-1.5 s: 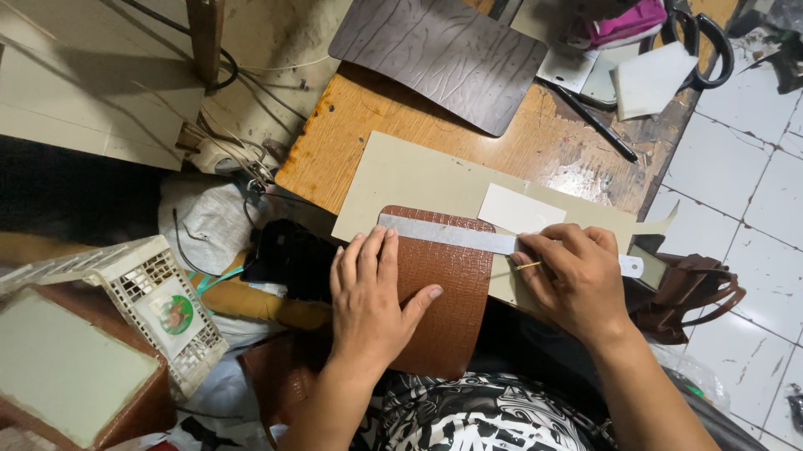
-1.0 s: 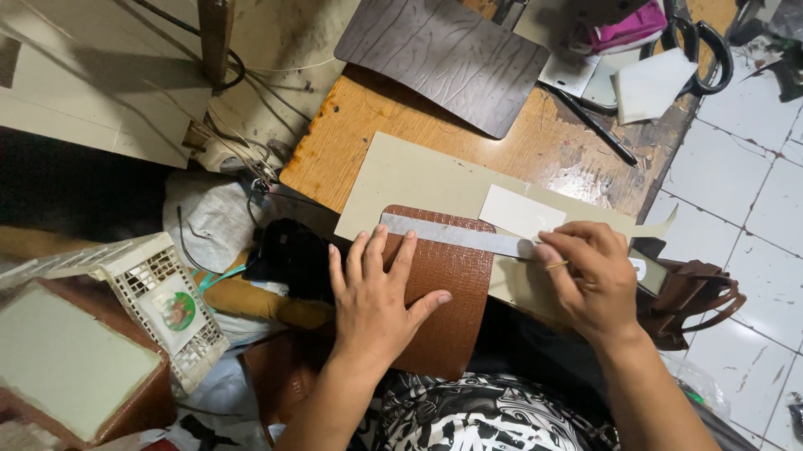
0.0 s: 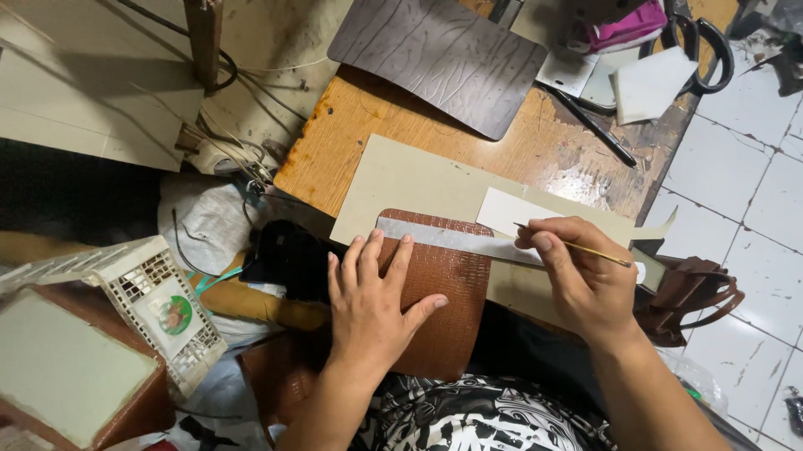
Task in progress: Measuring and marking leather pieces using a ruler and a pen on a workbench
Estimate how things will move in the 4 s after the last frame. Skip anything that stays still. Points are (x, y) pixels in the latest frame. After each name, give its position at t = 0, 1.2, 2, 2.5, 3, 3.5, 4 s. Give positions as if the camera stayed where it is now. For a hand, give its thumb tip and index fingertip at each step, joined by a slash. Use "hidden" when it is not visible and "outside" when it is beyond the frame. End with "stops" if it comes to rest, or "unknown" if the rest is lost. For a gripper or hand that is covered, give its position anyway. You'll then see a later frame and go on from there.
thin gold pen refill: (577, 246) (534, 273) (514, 252) (479, 231) stops
right hand: (539, 238)/(532, 228) (511, 263)/(508, 250) (468, 245)/(461, 233) (450, 231)/(451, 230) stops

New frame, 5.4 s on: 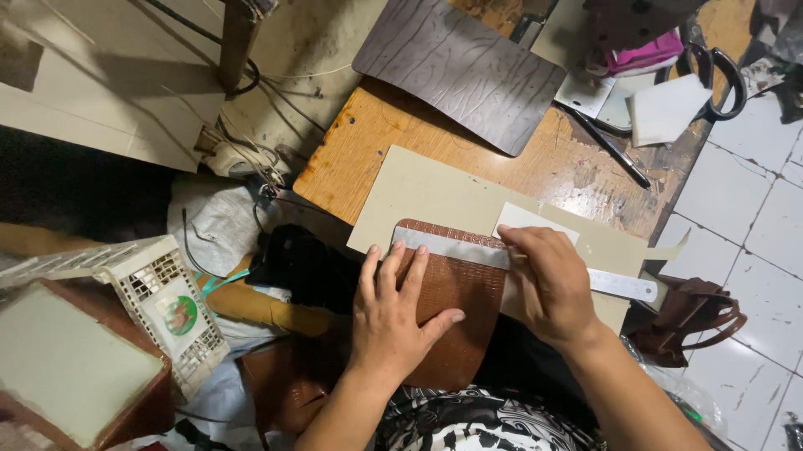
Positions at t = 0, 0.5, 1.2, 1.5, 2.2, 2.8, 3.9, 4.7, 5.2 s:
brown textured leather piece: (443, 304) (442, 304) (430, 315) (412, 331) (439, 113) (450, 88) stops
steel ruler: (522, 262) (526, 262) (528, 257) (529, 256) (537, 261) (540, 263) (515, 246) (510, 248) (507, 248)
left hand: (462, 313)/(422, 250) (408, 305)/(369, 269) (392, 320)/(397, 305) (366, 299)/(378, 280) (396, 153)/(379, 111) (469, 221)/(444, 180) (452, 211)/(431, 177) (458, 206)/(435, 176) (465, 221)/(447, 185)
right hand: (519, 255)/(507, 230) (546, 278)/(554, 259) (537, 273)/(558, 267) (537, 271)/(555, 265) (536, 270)/(555, 265) (542, 271)/(557, 269) (540, 251)/(545, 266) unknown

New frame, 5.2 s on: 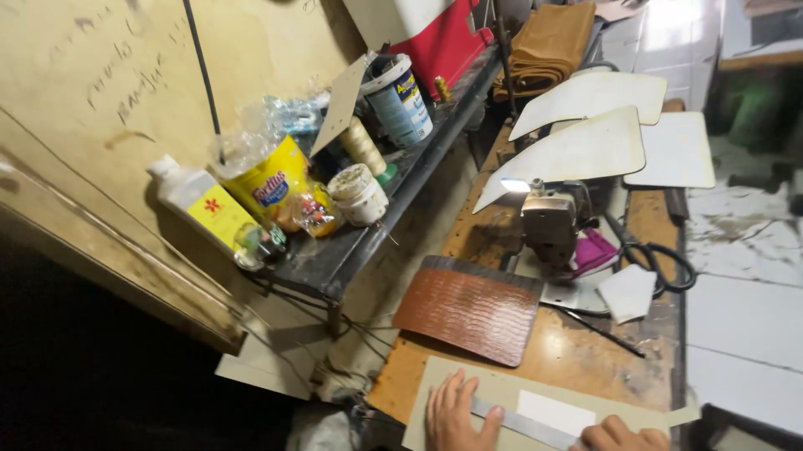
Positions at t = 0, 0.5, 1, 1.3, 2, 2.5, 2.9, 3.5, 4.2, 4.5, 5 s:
steel ruler: (558, 438) (565, 439) (567, 432) (567, 432) (567, 432) (567, 432) (574, 435) (584, 440) (604, 425) (630, 390) (588, 420)
thin gold pen refill: hidden outside (648, 357) (688, 195) hidden hidden (667, 436) (613, 446) (657, 446) (722, 426) (629, 417)
white rounded rectangular panel: (571, 154) (571, 154) (571, 154) (571, 154) (636, 87) (775, 184) outside outside outside outside outside
left hand: (502, 411)/(478, 379) (495, 407)/(473, 375) (495, 407)/(475, 377) (499, 405)/(477, 376) (498, 403)/(478, 378) (484, 401)/(470, 370) outside outside outside outside outside
right hand: (576, 435)/(593, 445) (572, 441)/(584, 438) (624, 354)/(623, 366) (645, 192)/(647, 197) (667, 116)/(678, 96) outside (598, 439)/(560, 426) outside/(622, 441) (665, 446)/(647, 438) (693, 426)/(684, 410) (606, 420)/(629, 428)

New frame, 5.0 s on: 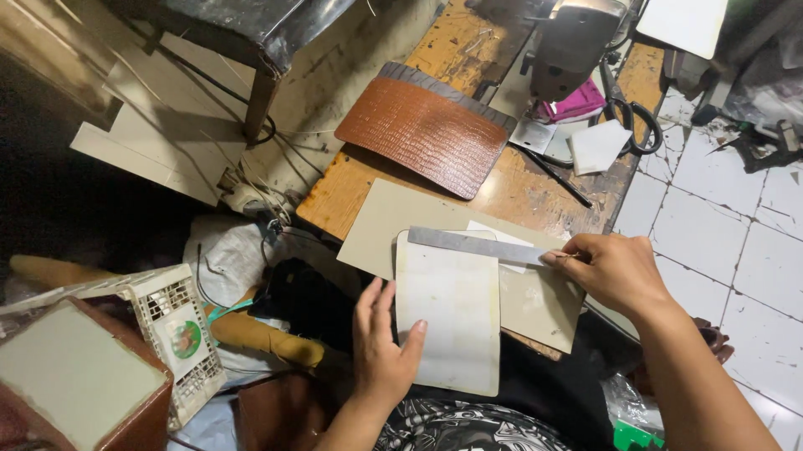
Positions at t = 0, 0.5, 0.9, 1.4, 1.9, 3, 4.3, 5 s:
steel ruler: (529, 256) (514, 248) (510, 247) (507, 249) (508, 249) (507, 248) (504, 242) (502, 241)
thin gold pen refill: (567, 256) (558, 243) (553, 239) (554, 239) (550, 240) (546, 252) (527, 230) (477, 232)
left hand: (421, 324)/(391, 285) (460, 328)/(433, 274) (464, 327)/(432, 273) (463, 324)/(432, 271) (463, 321)/(431, 271) (463, 322)/(433, 271) (466, 311)/(426, 255) (465, 310)/(426, 253)
right hand: (548, 256)/(561, 264) (539, 250)/(562, 251) (535, 249)/(554, 248) (536, 250)/(552, 250) (534, 251)/(555, 250) (532, 256)/(530, 241) (520, 215)/(495, 236) (458, 238)/(456, 236)

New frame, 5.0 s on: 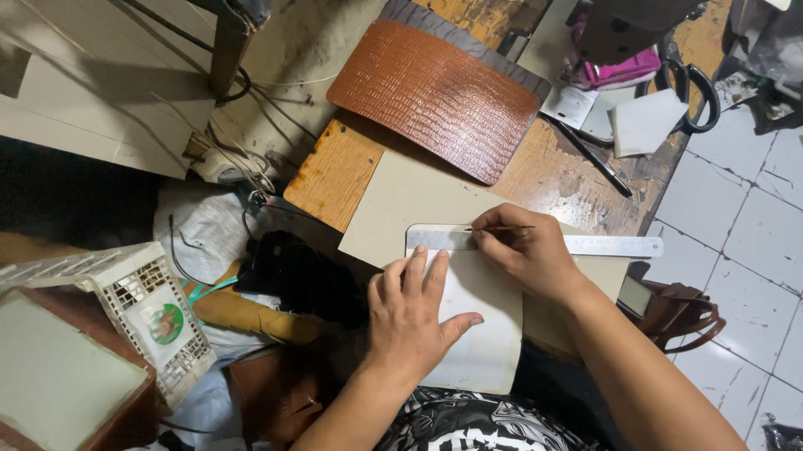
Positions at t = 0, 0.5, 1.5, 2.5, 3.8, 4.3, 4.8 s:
steel ruler: (533, 243) (529, 238) (539, 243) (546, 244) (561, 253) (562, 257) (575, 271)
thin gold pen refill: (502, 228) (498, 231) (498, 230) (496, 231) (569, 247) (581, 251) (592, 260)
left hand: (485, 318)/(442, 253) (484, 318)/(442, 254) (484, 318)/(443, 254) (483, 318)/(444, 255) (481, 317)/(444, 256) (466, 296)/(423, 242) (468, 298)/(420, 231)
right hand: (478, 234)/(476, 232) (480, 234)/(476, 233) (479, 231)/(474, 230) (478, 230)/(474, 228) (545, 246)/(553, 213) (559, 251)/(579, 238) (565, 276)/(593, 260)

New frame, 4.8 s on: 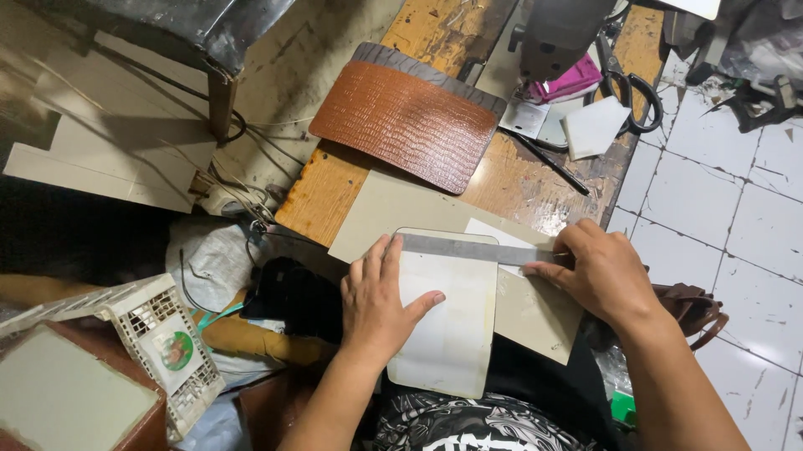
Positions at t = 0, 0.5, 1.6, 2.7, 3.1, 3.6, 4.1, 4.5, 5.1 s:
steel ruler: (517, 256) (522, 263) (579, 229) (593, 247) stops
thin gold pen refill: (556, 254) (565, 277) hidden hidden (479, 258) (493, 256) (505, 254) (523, 252) (523, 257)
white rounded rectangular panel: (443, 313) (443, 314) (441, 333) (458, 340) (473, 355) (499, 371) (494, 365) (491, 359) (493, 370)
left hand: (442, 297)/(395, 239) (441, 298)/(388, 233) (414, 306)/(418, 291) unknown
right hand: (532, 270)/(557, 254) (543, 277)/(552, 263) (576, 258)/(591, 240) (572, 238)/(555, 217) (487, 241)/(459, 224) (451, 276)/(441, 269) (490, 250)/(489, 225) (510, 242)/(515, 226) (510, 245)/(513, 221)

